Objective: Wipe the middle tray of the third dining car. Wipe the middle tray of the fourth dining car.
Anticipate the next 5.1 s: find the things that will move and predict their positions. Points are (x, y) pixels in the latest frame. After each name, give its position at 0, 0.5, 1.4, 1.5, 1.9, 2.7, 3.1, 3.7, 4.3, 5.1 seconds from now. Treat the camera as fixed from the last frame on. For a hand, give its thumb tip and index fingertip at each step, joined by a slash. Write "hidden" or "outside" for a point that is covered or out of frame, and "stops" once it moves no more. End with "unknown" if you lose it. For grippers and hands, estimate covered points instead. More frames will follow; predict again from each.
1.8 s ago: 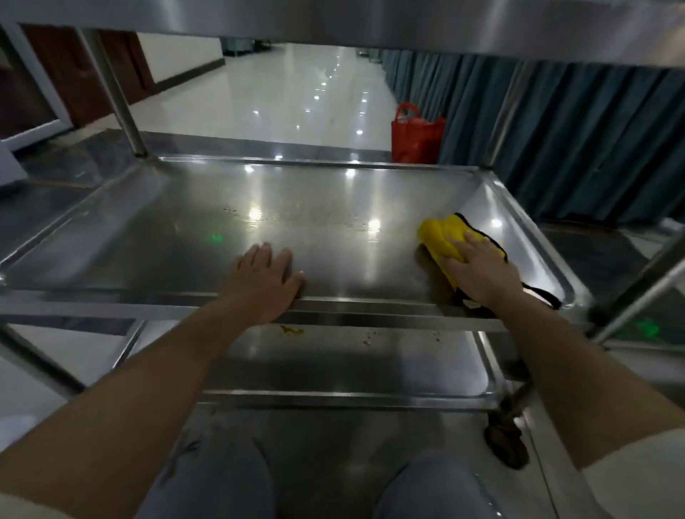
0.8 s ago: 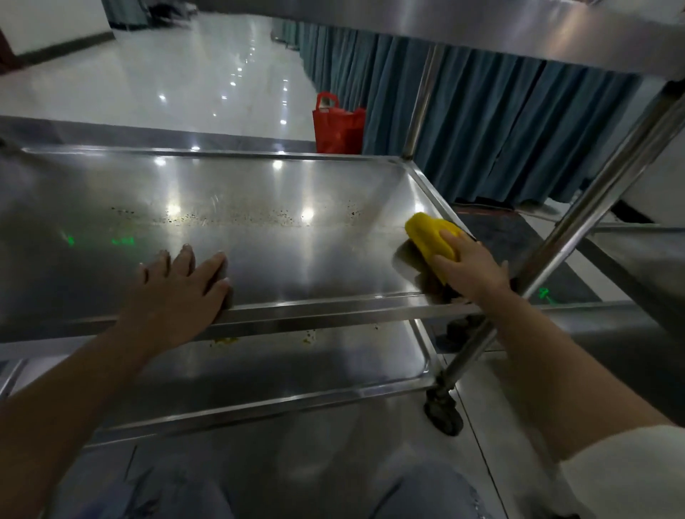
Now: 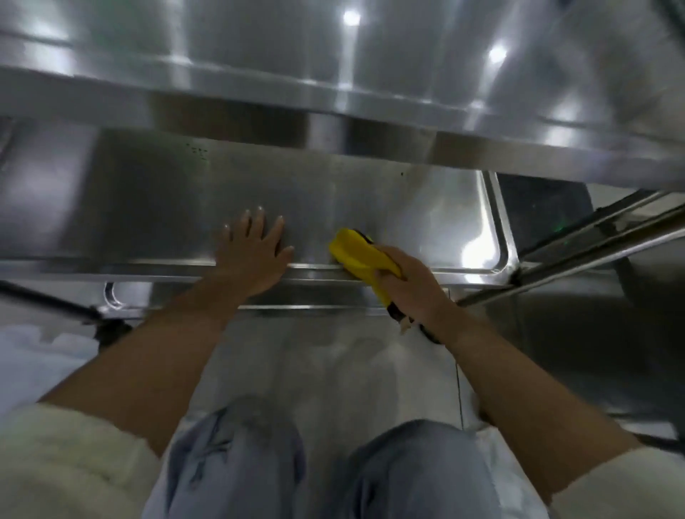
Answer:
yellow cloth with black trim: (366, 263) hidden hidden hidden hidden hidden hidden outside outside outside
left hand: (290, 246)/(280, 216) (50, 318)/(106, 206) unknown

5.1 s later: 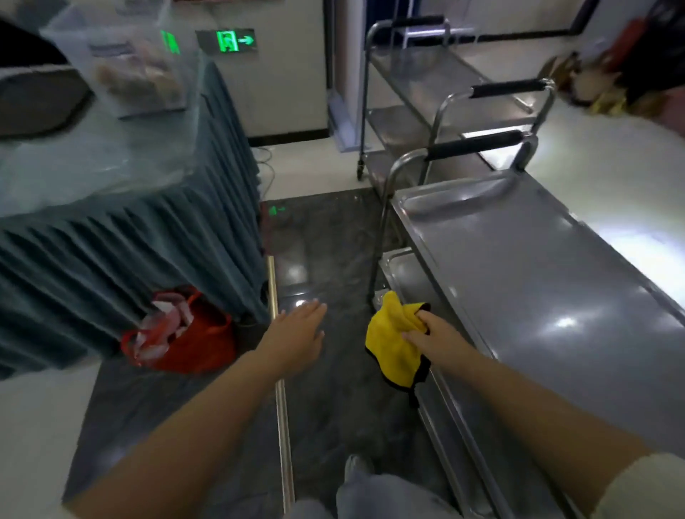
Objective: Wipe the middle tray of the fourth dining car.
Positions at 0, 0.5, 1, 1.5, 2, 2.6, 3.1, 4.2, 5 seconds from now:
yellow cloth with black trim: (396, 340) (412, 303) (413, 343) (454, 383) (457, 367) (478, 369) (497, 414) (512, 375) (511, 360)
left hand: (322, 328)/(324, 297) (356, 264)/(364, 249) (381, 272)/(394, 264) (419, 318)/(425, 314) (430, 325)/(441, 316) (433, 324)/(446, 316) (457, 352)/(456, 343) (464, 364)/(473, 350) (443, 336)/(451, 328)
right hand: (400, 332)/(400, 328) (413, 299)/(417, 304) (424, 347)/(423, 351) (456, 380)/(459, 391) (439, 358)/(462, 356) (460, 358)/(472, 355) (474, 397)/(491, 394) (499, 376)/(508, 363) (498, 354)/(511, 344)

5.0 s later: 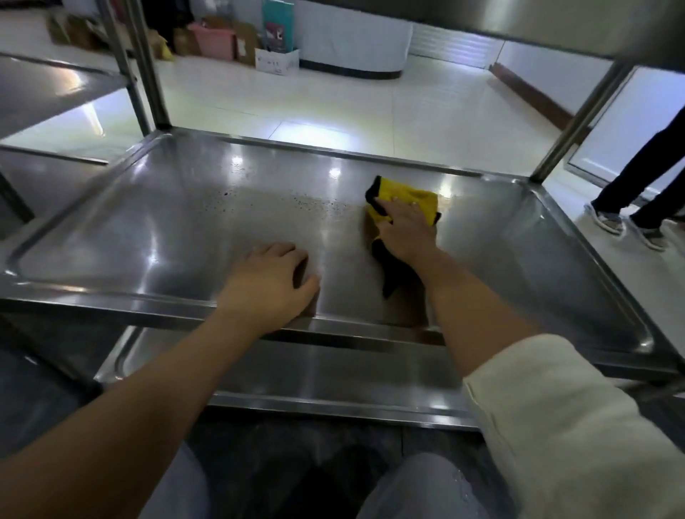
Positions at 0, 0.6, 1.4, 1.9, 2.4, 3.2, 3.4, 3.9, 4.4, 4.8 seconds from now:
yellow cloth with black trim: (400, 210) (410, 225) (365, 209) (259, 211) (301, 201) (218, 208) (217, 176) (182, 213) (125, 212) (372, 230)
left hand: (317, 271)/(303, 255) (299, 263)/(282, 267) (198, 245)/(182, 223) (179, 237)/(164, 235) (140, 239)/(128, 222) (126, 238)/(103, 224) (123, 234)/(102, 223) (105, 228)/(63, 198) (87, 213)/(54, 193) (130, 237)/(125, 243)
right hand: (384, 220)/(377, 197) (393, 238)/(389, 213) (340, 217)/(342, 194) (253, 232)/(243, 205) (283, 213)/(282, 190) (220, 233)/(201, 201) (202, 184)/(195, 169) (203, 236)/(164, 205) (140, 242)/(108, 217) (356, 245)/(357, 226)

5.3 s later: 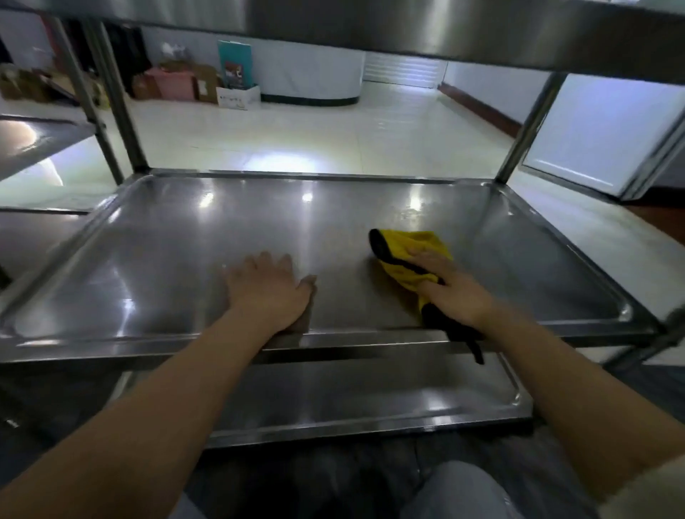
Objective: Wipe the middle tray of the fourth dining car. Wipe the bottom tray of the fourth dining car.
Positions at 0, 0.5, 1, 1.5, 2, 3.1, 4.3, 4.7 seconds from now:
yellow cloth with black trim: (410, 261) (485, 269) (556, 245) (573, 281) (584, 321) (436, 408) (375, 367) (453, 356)
left hand: (309, 276)/(284, 271) (422, 276)/(397, 266) (431, 277)/(408, 261) (424, 268)/(402, 258) (450, 311)/(428, 301) (323, 411)/(313, 381) (327, 399)/(281, 370) (342, 407)/(287, 367)
right hand: (416, 282)/(403, 253) (480, 289)/(465, 262) (529, 259)/(519, 246) (574, 308)/(556, 283) (587, 350)/(578, 310) (445, 432)/(425, 399) (369, 391)/(366, 366) (432, 365)/(438, 346)

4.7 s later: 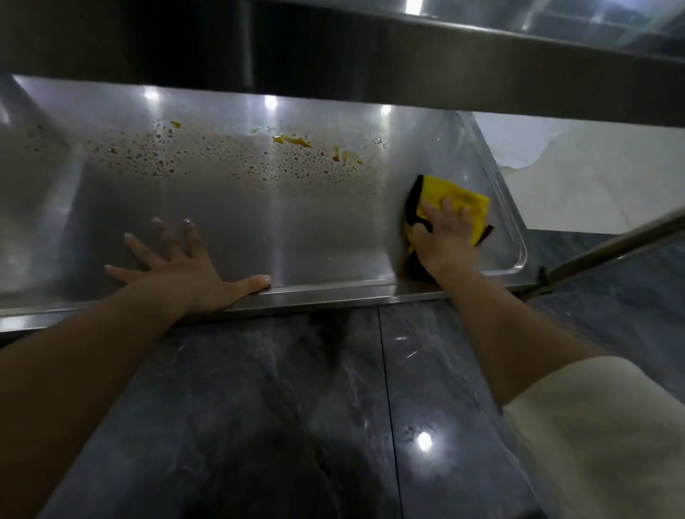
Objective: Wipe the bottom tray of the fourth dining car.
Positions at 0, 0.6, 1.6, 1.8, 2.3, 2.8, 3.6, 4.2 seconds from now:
yellow cloth with black trim: (447, 212) (459, 210) (358, 210) (253, 193) (245, 202) outside outside (282, 202)
left hand: (273, 277)/(189, 221) (276, 276)/(192, 223) (98, 307)/(96, 228) (137, 297)/(97, 231) outside outside outside (50, 287)/(8, 238)
right hand: (416, 224)/(426, 199) (436, 231)/(444, 201) (310, 215)/(335, 195) (207, 219)/(223, 189) (221, 230)/(231, 197) outside outside (233, 218)/(255, 196)

